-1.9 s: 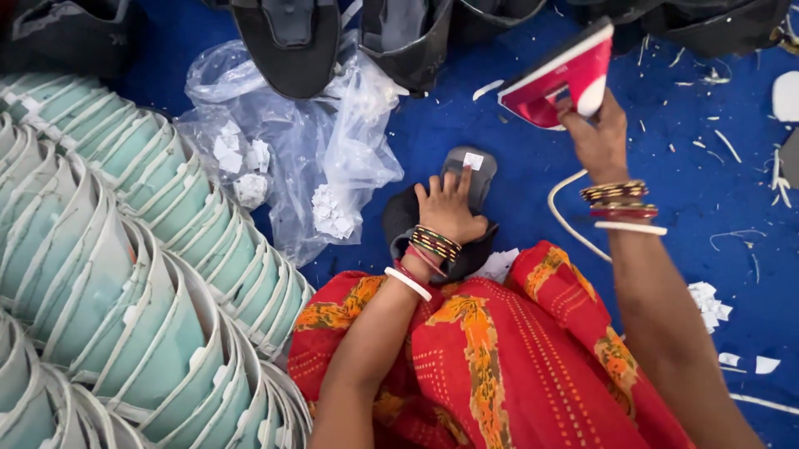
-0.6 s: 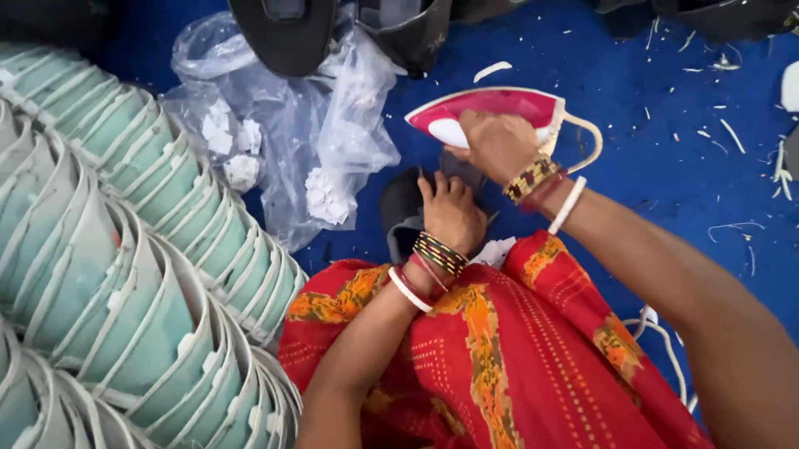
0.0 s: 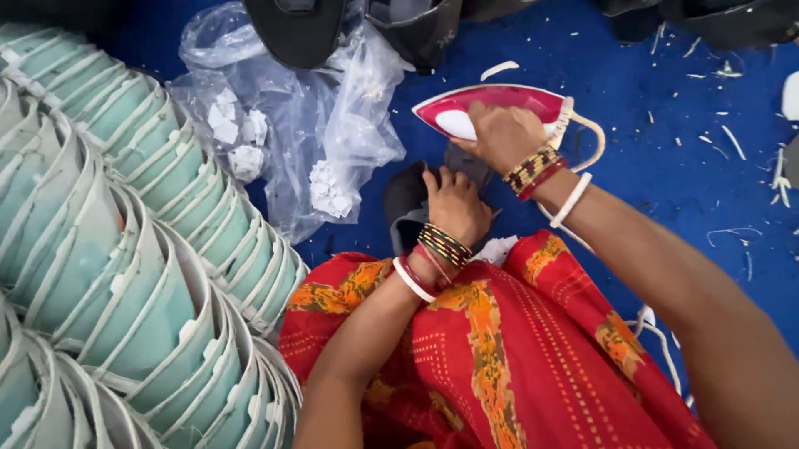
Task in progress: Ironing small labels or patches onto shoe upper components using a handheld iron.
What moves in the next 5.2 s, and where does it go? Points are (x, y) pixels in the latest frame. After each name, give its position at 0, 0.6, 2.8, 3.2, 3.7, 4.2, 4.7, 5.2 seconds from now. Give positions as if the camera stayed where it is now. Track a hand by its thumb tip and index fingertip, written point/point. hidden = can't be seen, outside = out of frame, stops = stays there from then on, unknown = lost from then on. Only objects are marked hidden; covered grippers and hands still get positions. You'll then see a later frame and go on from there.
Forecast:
pink and white iron: (493, 112) (492, 109) (564, 87) stops
black shoe upper: (415, 27) (415, 27) outside outside (441, 213) (426, 205) (427, 196) (430, 196)
left hand: (483, 206)/(468, 186) (473, 207)/(463, 183) (433, 12)/(366, 11) outside (485, 156)/(452, 107) (459, 204)/(462, 178) (446, 188)/(450, 172) (440, 195)/(447, 171)
right hand: (454, 142)/(479, 118) (460, 124)/(486, 95) (683, 176)/(677, 169) (499, 179)/(498, 169) (441, 213)/(437, 180) (482, 168)/(448, 150) (504, 239)/(506, 228) (514, 240)/(515, 236)

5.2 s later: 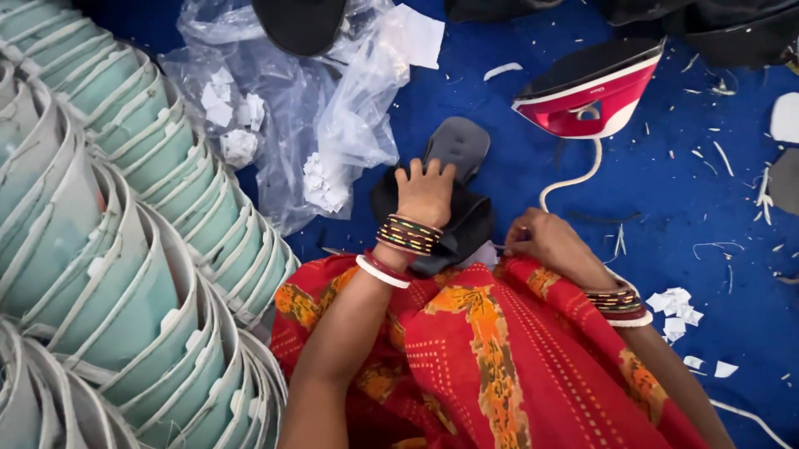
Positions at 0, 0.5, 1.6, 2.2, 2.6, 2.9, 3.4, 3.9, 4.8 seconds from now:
pink and white iron: (591, 91) (591, 91) (591, 91) (591, 91) (604, 90) (532, 127) (509, 106) (494, 115) (504, 131)
small white label: hidden (509, 201) (472, 143) stops
left hand: (441, 196)/(451, 172) (448, 212)/(460, 183) (467, 206)/(465, 147) (467, 203)/(465, 146) (465, 204)/(465, 150) (468, 207)/(468, 152) (462, 202)/(454, 179) (468, 200)/(456, 184) (472, 204)/(458, 177)
right hand: (512, 248)/(514, 243) (526, 199)/(517, 197) (470, 138)/(464, 131) (515, 163)/(520, 153) (586, 122)/(598, 104) (493, 124)/(524, 101) (461, 108)/(492, 89) (446, 126)/(478, 106) (457, 143)/(484, 124)

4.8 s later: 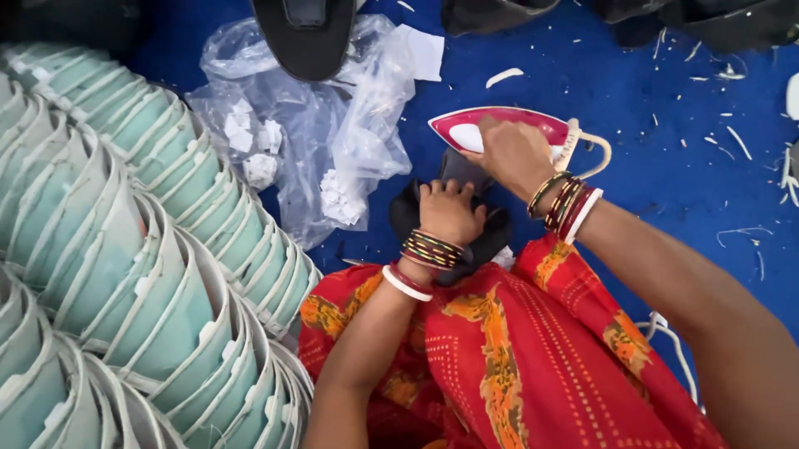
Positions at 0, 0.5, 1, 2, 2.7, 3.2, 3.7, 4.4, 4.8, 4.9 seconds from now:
pink and white iron: (502, 137) (565, 72) (585, 104) stops
black shoe upper: (497, 15) (497, 15) (497, 15) outside (441, 166) (444, 235) (446, 213) (451, 209) (442, 208) (443, 207)
small white label: (477, 152) (477, 152) (486, 210) hidden hidden hidden hidden hidden hidden hidden
left hand: (482, 211)/(467, 186) (459, 217)/(415, 153) (423, 180)/(433, 159) (395, 145)/(401, 128) (398, 143)/(403, 157) (455, 196)/(459, 189) (451, 222)/(458, 201) (448, 220)/(451, 183) (468, 219)/(463, 182) (472, 216)/(471, 171)
right hand: (461, 153)/(486, 133) (619, 63)/(585, 68) (597, 180)/(593, 160) (449, 53)/(488, 2) (462, 211)/(477, 164) (451, 203)/(440, 173) (504, 266)/(504, 245) (517, 243)/(516, 239) (482, 154)/(485, 152) (482, 153)/(486, 150)

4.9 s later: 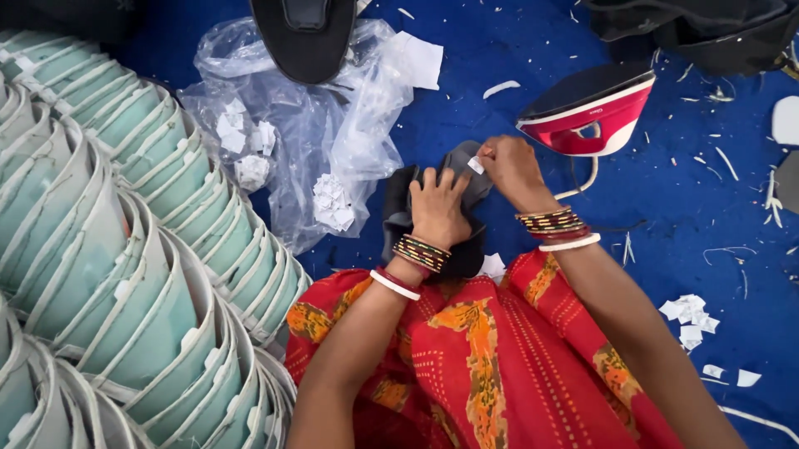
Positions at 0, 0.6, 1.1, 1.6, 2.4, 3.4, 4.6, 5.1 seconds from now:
pink and white iron: (587, 112) (588, 117) (524, 153) (496, 156) (503, 170) (544, 147) stops
black shoe upper: (437, 212) (440, 216) (442, 216) (433, 219) (436, 229) (443, 249) hidden hidden
small white label: (476, 165) (475, 169) (475, 169) (475, 169) hidden (483, 211) hidden hidden
left hand: (466, 221)/(467, 176) (471, 220)/(473, 170) (471, 213)/(475, 173) (450, 215)/(450, 212) (443, 216)/(437, 183) (441, 177)/(439, 196) (400, 179)/(401, 154) unknown
right hand: (478, 157)/(482, 155) (580, 148)/(619, 138) (477, 155)/(510, 143) (460, 146)/(487, 131) (465, 175)/(494, 157) (601, 156)/(586, 155) outside outside

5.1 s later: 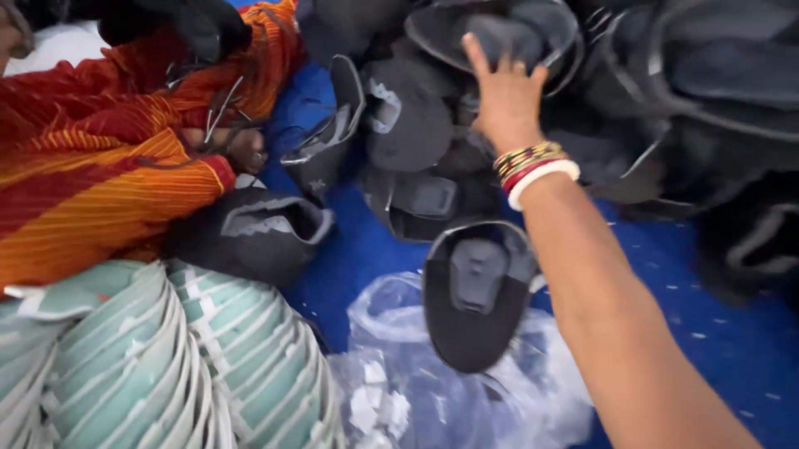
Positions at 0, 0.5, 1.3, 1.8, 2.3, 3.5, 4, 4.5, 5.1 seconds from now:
black shoe upper: (493, 40) (500, 156) hidden outside outside outside outside outside outside
right hand: (466, 125)/(466, 31) (513, 176)/(481, 150) outside outside outside outside outside outside outside

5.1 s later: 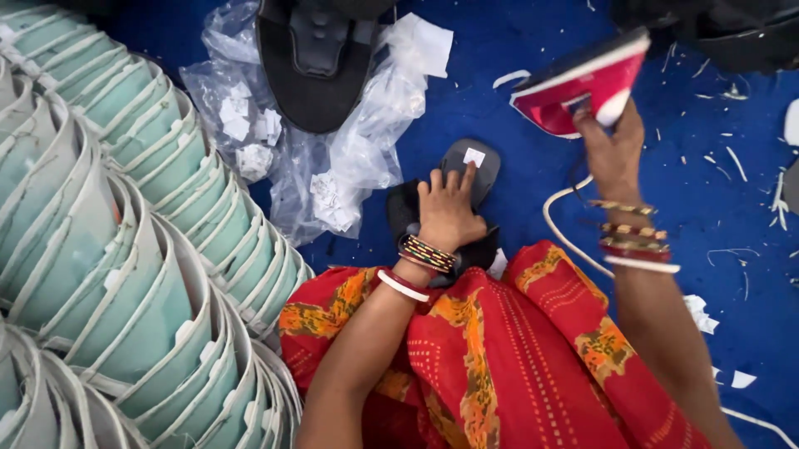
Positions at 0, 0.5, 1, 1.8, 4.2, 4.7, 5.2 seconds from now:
pink and white iron: (582, 87) (515, 133) (502, 133) (520, 151) (591, 105) stops
black shoe upper: (350, 6) (350, 6) (350, 6) (350, 6) outside (482, 146) (424, 236)
left hand: (476, 217)/(472, 158) (477, 220)/(472, 158) (470, 225)/(465, 208) (473, 220)/(469, 204) outside (380, 79)/(371, 30) (451, 183)/(429, 165)
right hand: (585, 108)/(605, 100) (469, 149)/(500, 128) (462, 140)/(489, 118) (479, 172)/(503, 149) outside (548, 202)/(564, 158) (437, 219)/(426, 212)

